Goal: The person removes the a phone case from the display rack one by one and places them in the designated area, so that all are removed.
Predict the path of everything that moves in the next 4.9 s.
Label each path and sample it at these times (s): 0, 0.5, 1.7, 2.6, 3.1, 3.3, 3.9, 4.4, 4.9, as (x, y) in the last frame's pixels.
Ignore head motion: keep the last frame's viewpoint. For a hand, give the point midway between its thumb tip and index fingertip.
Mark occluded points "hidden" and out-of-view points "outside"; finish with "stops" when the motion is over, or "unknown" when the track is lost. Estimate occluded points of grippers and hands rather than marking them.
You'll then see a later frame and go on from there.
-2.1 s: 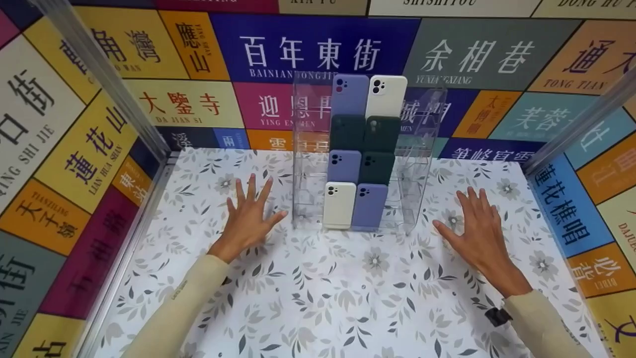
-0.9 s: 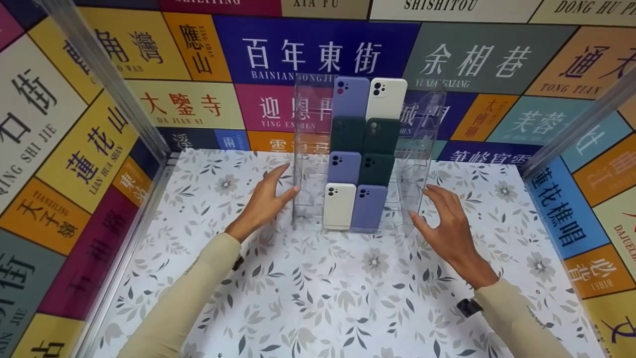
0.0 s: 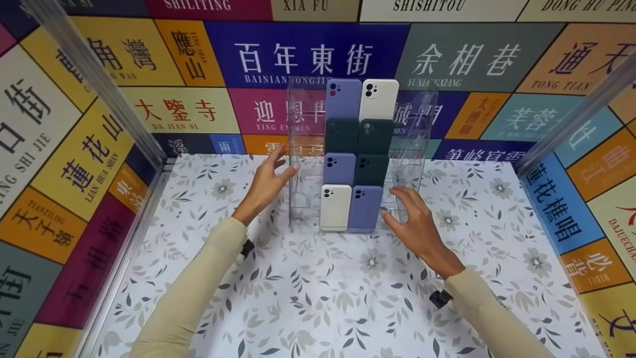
purple phone case: (365, 208) (365, 208) (365, 209) (370, 212) (362, 227) (357, 233) (337, 242) (313, 252) (295, 261)
right hand: (391, 197) (385, 195) (383, 193) (392, 198) (380, 212) (374, 216) (355, 221) (332, 227) (314, 233)

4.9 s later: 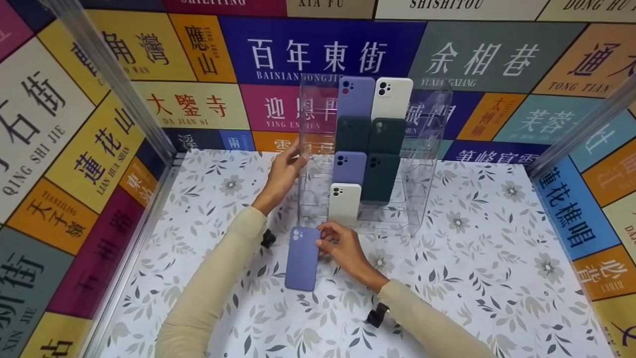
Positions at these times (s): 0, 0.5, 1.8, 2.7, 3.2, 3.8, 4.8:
purple phone case: (303, 259) (294, 266) (285, 268) stops
right hand: (322, 232) (311, 238) (322, 230) (359, 220) (372, 206) (372, 194) (362, 186)

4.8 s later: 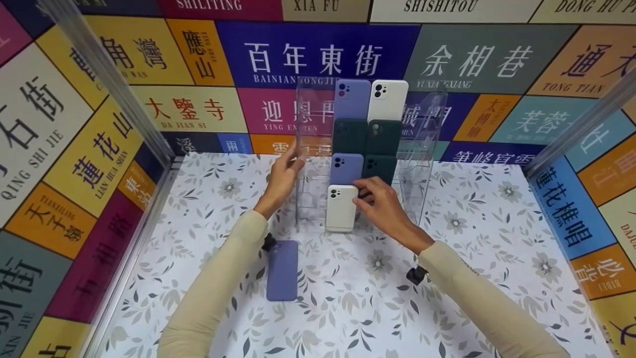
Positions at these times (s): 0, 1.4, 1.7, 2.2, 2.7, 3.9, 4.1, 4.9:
white phone case: (342, 208) (352, 206) (357, 209) (360, 225) (353, 244) (317, 268) (314, 270) (309, 269)
right hand: (359, 188) (371, 187) (377, 190) (378, 203) (370, 218) (334, 238) (331, 240) (326, 239)

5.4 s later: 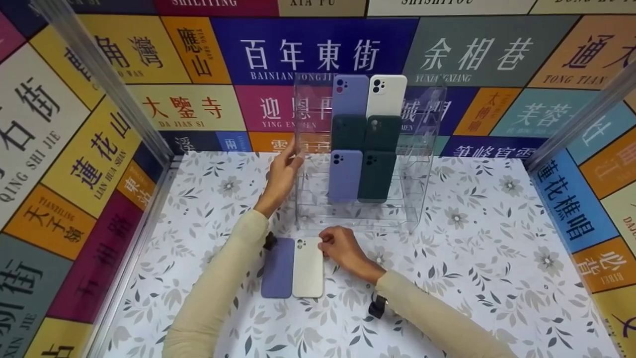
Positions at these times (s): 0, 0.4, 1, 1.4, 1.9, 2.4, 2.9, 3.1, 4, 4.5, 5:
right hand: (325, 236) (340, 229) (366, 219) (387, 212) (404, 203) (411, 186) (410, 171) (408, 166) (398, 156) (398, 159) (415, 157)

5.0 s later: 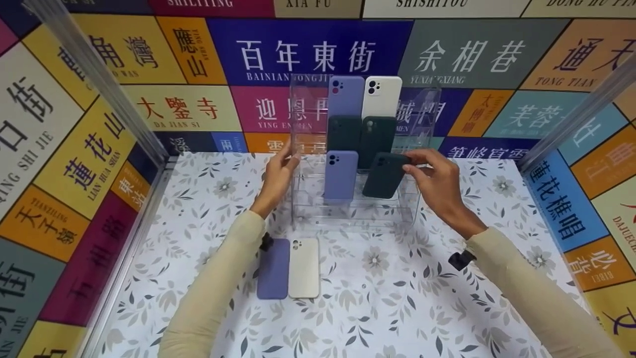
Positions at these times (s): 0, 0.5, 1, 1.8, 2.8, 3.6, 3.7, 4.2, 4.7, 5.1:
dark green phone case: (385, 176) (386, 195) (380, 215) (364, 240) (342, 265) (336, 266) (335, 267) stops
right hand: (410, 157) (410, 175) (402, 195) (382, 215) (359, 234) (351, 235) (351, 235) (349, 236) stops

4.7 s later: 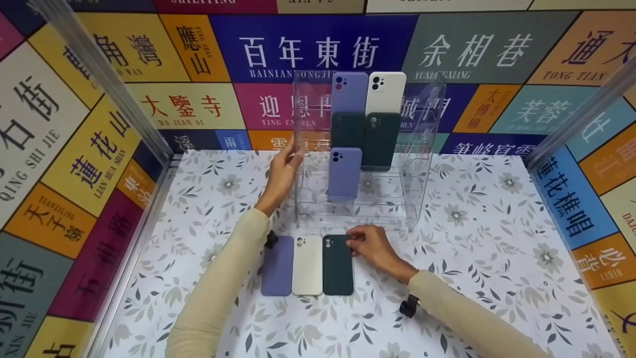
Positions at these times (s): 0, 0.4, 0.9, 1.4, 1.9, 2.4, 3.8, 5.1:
purple phone case: (345, 172) (345, 172) (345, 172) (345, 172) (345, 172) (345, 172) (344, 171) (366, 168)
right hand: (352, 234) (351, 236) (363, 225) (381, 214) (393, 204) (391, 190) (363, 152) (388, 149)

